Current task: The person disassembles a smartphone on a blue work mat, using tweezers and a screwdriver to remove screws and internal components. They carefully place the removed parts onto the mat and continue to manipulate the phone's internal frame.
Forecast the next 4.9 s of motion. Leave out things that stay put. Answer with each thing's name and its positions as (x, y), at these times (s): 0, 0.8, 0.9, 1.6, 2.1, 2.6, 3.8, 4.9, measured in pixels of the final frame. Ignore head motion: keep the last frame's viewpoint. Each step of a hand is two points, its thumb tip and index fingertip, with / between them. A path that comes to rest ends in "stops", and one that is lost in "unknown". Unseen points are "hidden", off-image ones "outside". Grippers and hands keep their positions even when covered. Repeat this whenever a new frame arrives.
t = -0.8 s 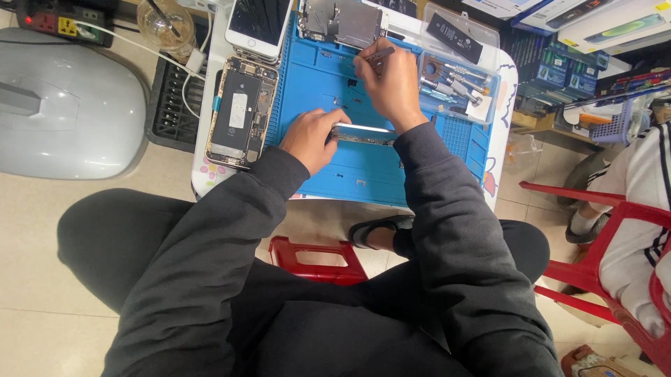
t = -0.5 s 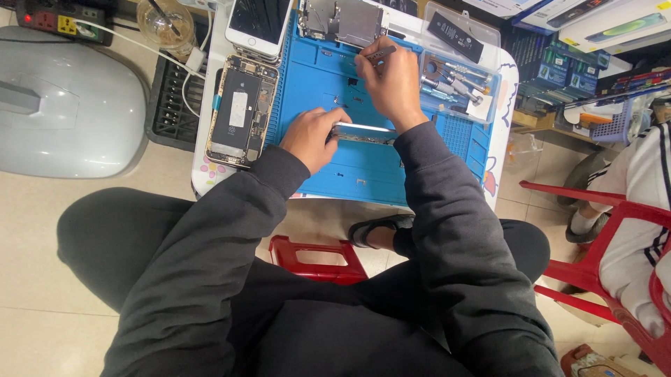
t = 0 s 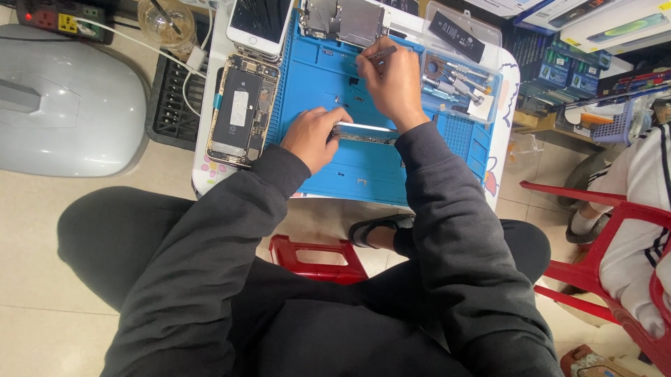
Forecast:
metal tweezers: (381, 54) (383, 54) (383, 55) (382, 53) (377, 51) (378, 51) (470, 147) (462, 144)
right hand: (361, 56)/(364, 61) (365, 56)/(368, 63) (365, 56)/(369, 62) (364, 52)/(367, 60) (358, 53)/(362, 61) (359, 52)/(363, 60) (467, 146)/(473, 128) (478, 92)/(479, 87)

